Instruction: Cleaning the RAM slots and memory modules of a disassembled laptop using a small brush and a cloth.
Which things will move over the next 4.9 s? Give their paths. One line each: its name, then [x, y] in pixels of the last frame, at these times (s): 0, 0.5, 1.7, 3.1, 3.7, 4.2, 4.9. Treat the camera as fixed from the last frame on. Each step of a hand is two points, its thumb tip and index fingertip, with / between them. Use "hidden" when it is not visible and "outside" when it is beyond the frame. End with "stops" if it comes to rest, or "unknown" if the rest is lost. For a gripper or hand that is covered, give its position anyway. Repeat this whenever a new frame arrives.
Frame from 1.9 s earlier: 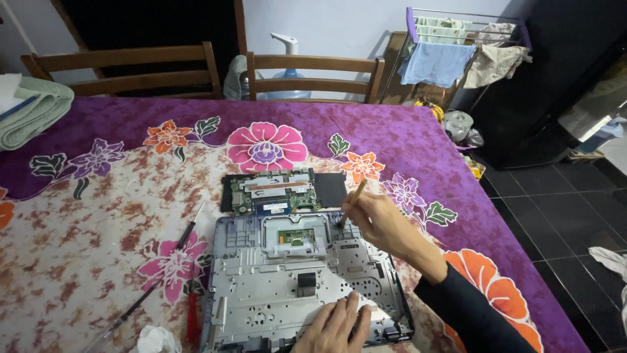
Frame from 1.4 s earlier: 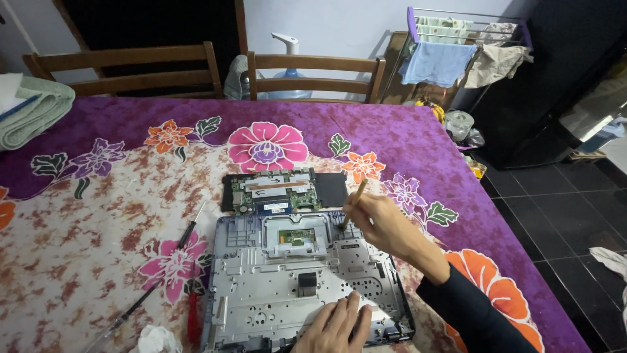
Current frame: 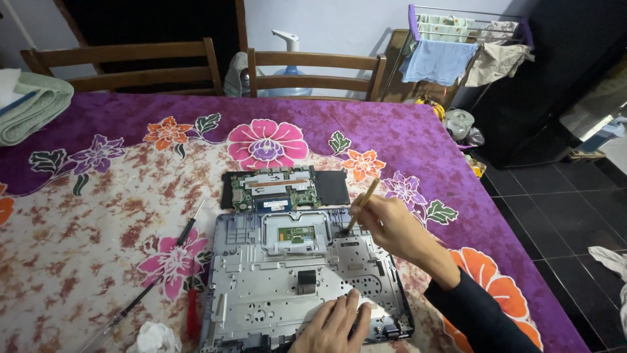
small wooden-handled brush: [362, 206] [362, 207] [363, 204] [373, 200] [377, 202] stops
left hand: [369, 320]/[366, 308] [366, 320]/[367, 307] outside/[369, 303] stops
right hand: [352, 211]/[353, 221] [354, 213]/[359, 223] [354, 208]/[352, 212] [365, 204]/[367, 215] [372, 205]/[374, 215] [373, 205]/[380, 218] [373, 208]/[387, 222]

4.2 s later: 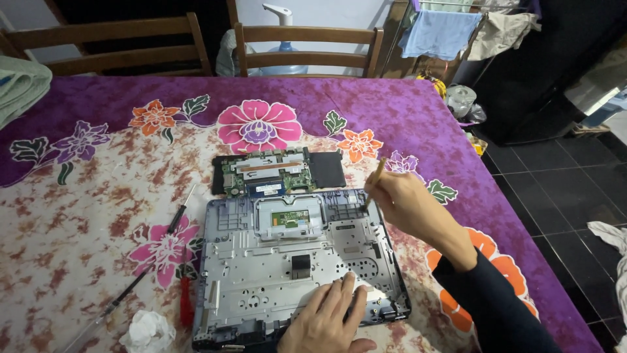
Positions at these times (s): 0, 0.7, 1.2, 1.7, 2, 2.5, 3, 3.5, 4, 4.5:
small wooden-handled brush: [373, 185] [372, 186] [362, 193] [368, 191] [363, 194] [368, 194] [352, 207] [351, 208] [350, 226] [360, 240]
right hand: [367, 186]/[375, 199] [367, 189]/[382, 204] [354, 199]/[353, 204] [362, 194]/[378, 209] [355, 199]/[354, 206] [361, 198]/[376, 211] [345, 214]/[342, 219] [342, 216]/[340, 221] [344, 233]/[347, 240] [352, 248]/[359, 254]

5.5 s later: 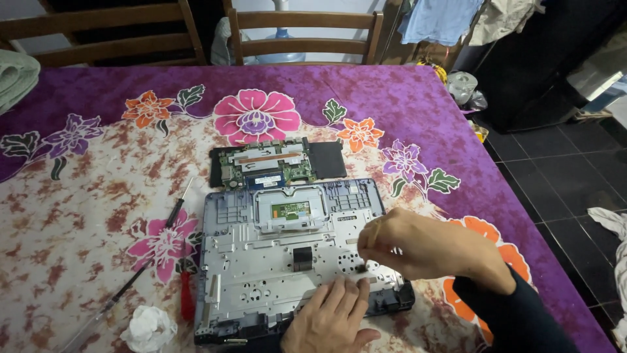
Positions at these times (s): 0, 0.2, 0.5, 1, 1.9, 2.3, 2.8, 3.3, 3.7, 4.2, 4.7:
small wooden-handled brush: [370, 243] [362, 243] [364, 242] [361, 240] [367, 228] [352, 228] [345, 233] [351, 226] [348, 216] [337, 215] [308, 222]
left hand: [386, 334]/[365, 280] [386, 334]/[365, 282] [385, 337]/[364, 283] [388, 336]/[364, 282] [389, 337]/[364, 283] [383, 337]/[363, 283] [383, 339]/[364, 284] [385, 332]/[364, 282] [380, 319]/[363, 283] [381, 324]/[363, 281] [381, 338]/[364, 282]
right hand: [362, 253]/[380, 263] [349, 261]/[342, 264] [355, 257]/[350, 263] [350, 254]/[345, 259] [354, 238]/[345, 242] [342, 239]/[337, 240] [335, 243]/[328, 245] [346, 231]/[347, 239] [340, 226]/[338, 230] [330, 222]/[336, 232] [302, 230]/[302, 235]

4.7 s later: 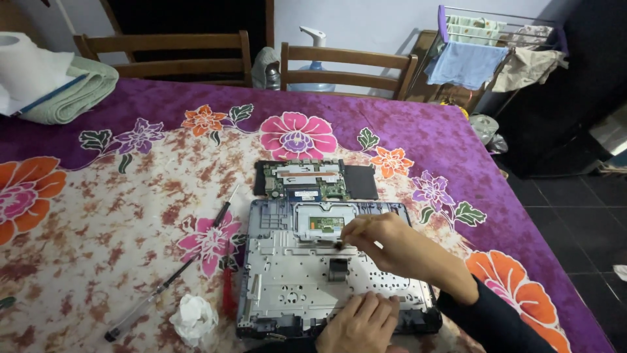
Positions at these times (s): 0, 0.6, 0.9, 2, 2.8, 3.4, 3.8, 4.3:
small wooden-handled brush: [353, 233] [338, 228] [311, 235] [336, 228] [347, 227] [358, 227] [330, 235] [305, 219]
left hand: [414, 352]/[395, 299] [397, 303]/[390, 300] [394, 312]/[393, 299] [394, 310]/[393, 301] [400, 304]/[392, 304] [400, 301]/[391, 302] [395, 308]/[394, 300] [394, 310]/[392, 302]
right hand: [348, 240]/[345, 245] [330, 235]/[342, 246] [302, 243]/[299, 246] [331, 234]/[343, 244] [339, 231]/[354, 241] [352, 233]/[363, 241] [327, 239]/[321, 249] [296, 227]/[296, 234]

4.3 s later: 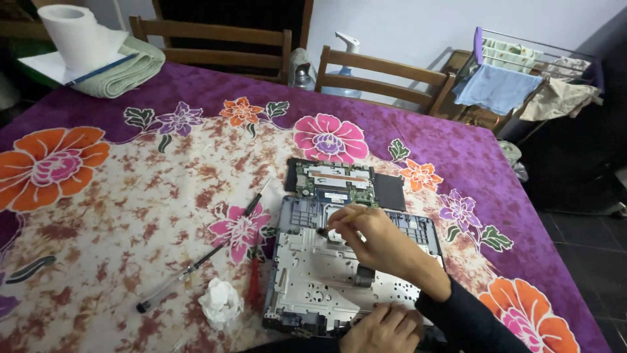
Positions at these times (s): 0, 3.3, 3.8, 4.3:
small wooden-handled brush: [344, 220] [307, 203] [301, 204] [297, 194]
right hand: [335, 226]/[333, 233] [295, 211]/[298, 220] [291, 212]/[290, 220] [289, 202]/[285, 207]

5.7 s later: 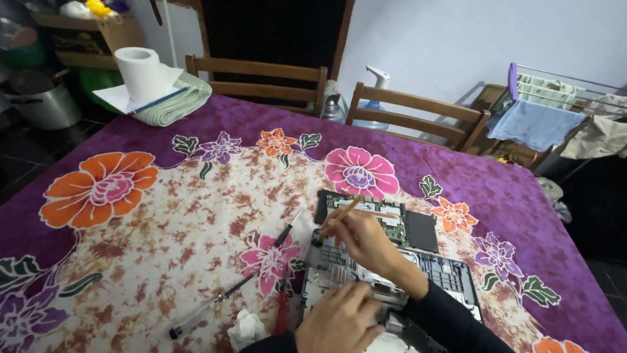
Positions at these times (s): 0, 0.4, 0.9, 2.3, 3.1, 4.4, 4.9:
small wooden-handled brush: [339, 219] [336, 216] [340, 212] [343, 212] [334, 233] [345, 230] [347, 232]
right hand: [331, 224]/[328, 229] [330, 223]/[326, 231] [330, 219]/[325, 221] [337, 216]/[332, 220] [326, 239]/[323, 248] [335, 237]/[336, 247] [338, 239]/[342, 246]

